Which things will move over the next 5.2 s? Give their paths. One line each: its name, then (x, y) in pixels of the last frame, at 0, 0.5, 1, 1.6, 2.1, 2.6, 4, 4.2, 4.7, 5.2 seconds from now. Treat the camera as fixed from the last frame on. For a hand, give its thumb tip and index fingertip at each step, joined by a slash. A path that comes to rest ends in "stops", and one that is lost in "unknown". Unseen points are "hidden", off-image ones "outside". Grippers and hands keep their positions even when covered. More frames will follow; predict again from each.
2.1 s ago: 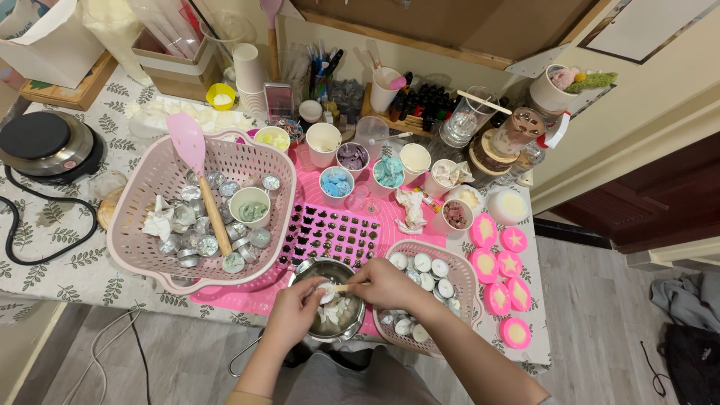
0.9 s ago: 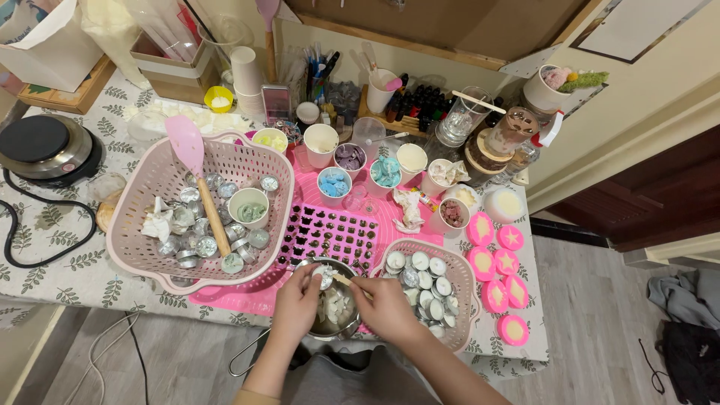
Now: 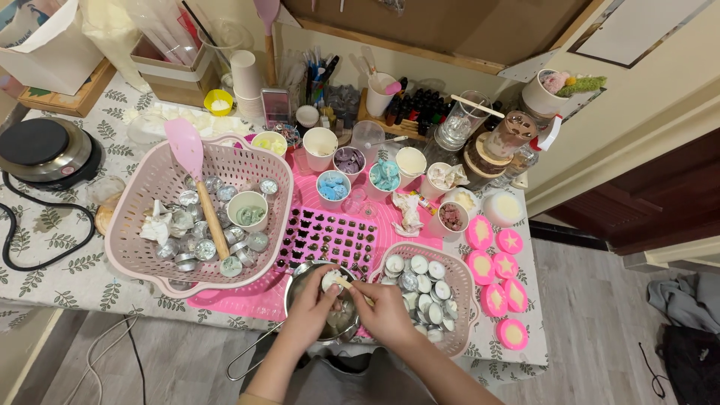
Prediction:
wooden craft stick: (351, 288) (340, 297) (338, 298) (348, 286) (344, 292) (341, 291) (343, 290) (344, 292) (346, 309) (340, 296)
aluminium tealight cup: (332, 282) (322, 291) (320, 296) (317, 289) (317, 293) (316, 294) (323, 290) (322, 291) (313, 287) (321, 288)
left hand: (336, 285)/(339, 270) (300, 265)/(329, 287) (310, 267)/(330, 293) (318, 298)/(322, 284) (321, 293)/(325, 290) (314, 294)/(324, 287) (319, 292)/(322, 304) (316, 293)/(319, 295) (307, 286)/(309, 280) (314, 289)/(314, 284)
right hand: (352, 290)/(351, 287) (341, 300)/(339, 300) (343, 304)/(341, 296) (363, 293)/(359, 286) (351, 303)/(349, 294) (353, 304)/(351, 298) (357, 295)/(350, 299) (359, 298)/(355, 297) (356, 318)/(353, 308) (347, 305)/(352, 304)

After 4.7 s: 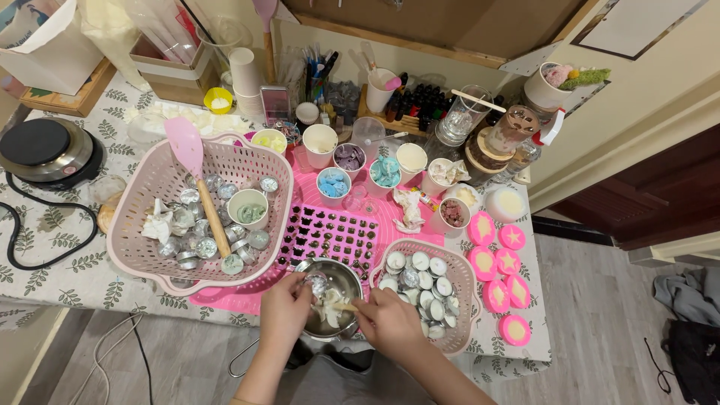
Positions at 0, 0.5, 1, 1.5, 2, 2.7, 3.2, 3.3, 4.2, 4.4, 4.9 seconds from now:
wooden craft stick: (348, 307) (341, 294) (341, 295) (358, 304) (365, 304) (358, 310) (375, 328) (397, 341) (450, 295) (400, 278) (353, 291)
aluminium tealight cup: (315, 285) (323, 286) (327, 284) (318, 287) (318, 289) (331, 286) (400, 290) (414, 301) hidden hidden hidden
aluminium tealight cup with white wax: hidden hidden hidden hidden hidden hidden hidden hidden (423, 290) (382, 292) (330, 286)
left hand: (308, 284)/(311, 278) (316, 287)/(316, 281) (319, 285)/(324, 289) (313, 288)/(316, 284) (311, 290)/(313, 289) (325, 282)/(329, 288) (394, 283)/(392, 287) (408, 293)/(401, 292) (428, 309)/(431, 280) (389, 311)/(388, 277) (344, 301)/(339, 275)
right hand: (357, 316)/(354, 305) (348, 302)/(353, 301) (351, 298)/(349, 299) (370, 312)/(367, 303) (377, 316)/(373, 304) (367, 319)/(374, 319) (385, 336)/(390, 337) (412, 348)/(419, 353) (466, 307)/(457, 324) (418, 290)/(410, 305) (366, 297)/(370, 301)

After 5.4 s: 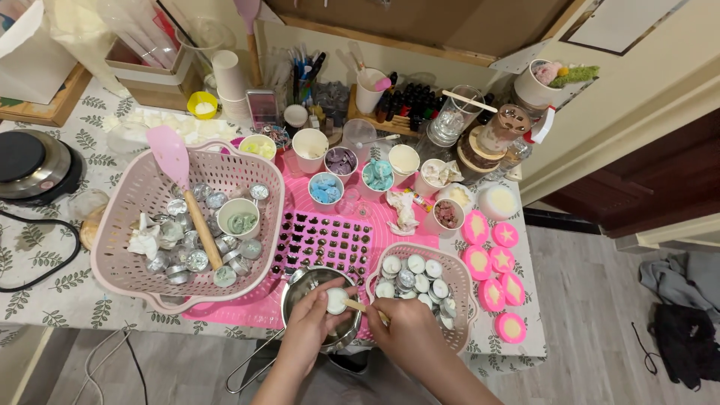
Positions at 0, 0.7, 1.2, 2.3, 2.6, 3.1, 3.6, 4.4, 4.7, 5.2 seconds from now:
wooden craft stick: (358, 306) (353, 310) (349, 316) (345, 315) (345, 307) (346, 309) (341, 310) (336, 314) stops
aluminium tealight cup with white wax: (335, 300) (333, 304) (329, 312) (323, 311) stops
left hand: (321, 289)/(342, 281) (319, 293)/(340, 289) (319, 300)/(339, 299) (318, 298)/(336, 301) (318, 292)/(334, 290) (315, 293)/(333, 291) stops
right hand: (367, 311)/(376, 317) (362, 316)/(365, 321) (359, 321)/(363, 326) (355, 319)/(358, 322) (359, 309)/(355, 321) (351, 314)/(351, 319) (347, 316)/(346, 318) (340, 320)/(338, 319) (344, 317)/(341, 319) (340, 314)/(338, 313)

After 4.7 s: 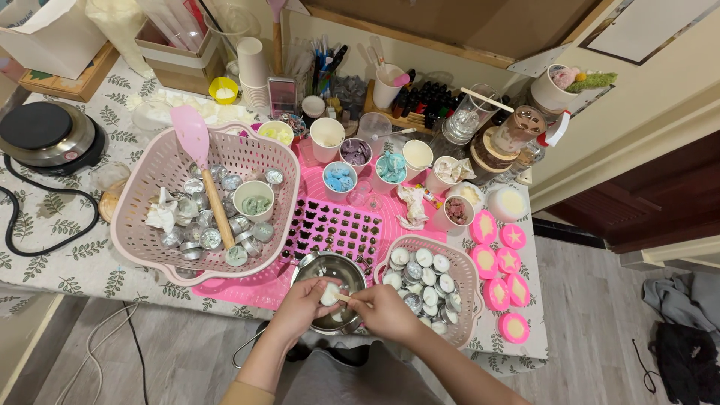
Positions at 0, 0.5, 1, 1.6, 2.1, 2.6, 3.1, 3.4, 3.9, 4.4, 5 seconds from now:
wooden craft stick: (345, 298) (342, 295) (345, 297) (346, 296) (346, 288) (349, 292) (354, 294) (363, 275) (370, 273) stops
aluminium tealight cup with white wax: (330, 295) (329, 293) (330, 294) (332, 289) (334, 292) (322, 291) (322, 285) (336, 283) (350, 287) stops
left hand: (323, 280)/(339, 285) (325, 278)/(339, 283) (325, 278)/(341, 285) (324, 276)/(340, 280) (326, 278)/(338, 279) (317, 281)/(315, 260) (325, 290)/(313, 266) (333, 270)/(341, 266) (343, 248)/(336, 238) (343, 228)/(345, 225) (347, 238)/(346, 230)
right hand: (351, 304)/(348, 306) (349, 300)/(345, 299) (350, 301)/(350, 310) (354, 298)/(353, 309) (354, 295)/(351, 295) (353, 297)/(355, 298) (359, 299)/(358, 298) (359, 282)/(358, 299) (362, 281)/(362, 297) (363, 286)/(368, 305) (361, 285)/(361, 301)

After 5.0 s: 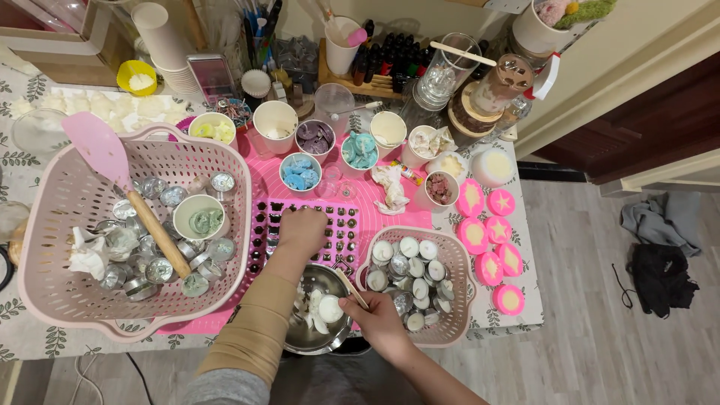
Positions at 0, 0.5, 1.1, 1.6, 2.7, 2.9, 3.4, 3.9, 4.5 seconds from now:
wooden craft stick: (352, 289) (349, 290) (351, 283) (349, 281) (334, 344) (333, 344) (336, 330) (330, 330) (332, 322)
aluminium tealight cup with white wax: (331, 308) (326, 309) (331, 308) (328, 308) (315, 325) (319, 327) (316, 318) (312, 312) (311, 310)
left hand: (321, 241)/(319, 232) (323, 297)/(307, 301) (308, 326)/(299, 320) (333, 342)/(322, 291) (332, 337)/(329, 313) (337, 340)/(333, 319) (339, 327)/(326, 307) (301, 309)/(298, 290) (307, 314)/(310, 309)
right hand: (342, 301)/(346, 317) (339, 301)/(340, 314) (342, 295)/(338, 307) (341, 293)/(333, 303) (345, 356)/(358, 351) (346, 356)/(359, 352) (346, 339)/(358, 339) (342, 339)/(349, 338) (341, 329)/(351, 335)

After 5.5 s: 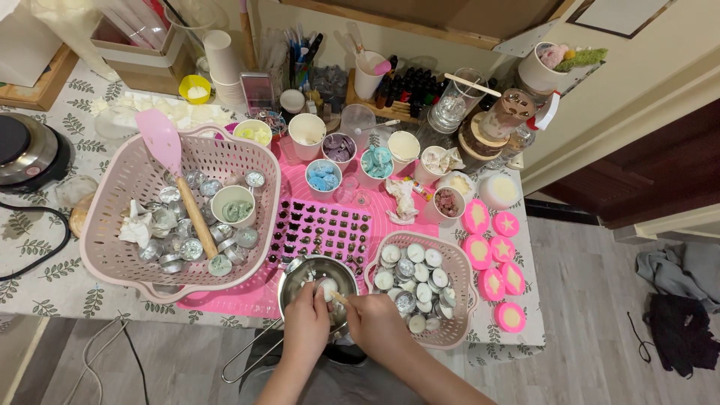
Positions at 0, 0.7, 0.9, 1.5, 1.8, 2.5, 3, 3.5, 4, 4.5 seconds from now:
aluminium tealight cup with white wax: (326, 289) (328, 293) (326, 291) (325, 293) (328, 294) (313, 293) (310, 285) (318, 289) stops
left hand: (321, 288)/(325, 290) (320, 291)/(321, 295) (321, 288)/(323, 293) (321, 291)/(325, 296) (322, 290)/(330, 295) (302, 290)/(315, 300) (305, 288)/(307, 292) (314, 291)/(317, 300) stops
right hand: (346, 306)/(349, 311) (346, 306)/(345, 308) (345, 307)/(345, 308) (347, 308)/(346, 304) (346, 307)/(342, 303) (348, 296)/(342, 302) (344, 301)/(348, 303) (343, 302)/(342, 304) (340, 306)/(335, 305) (341, 308)/(336, 300)

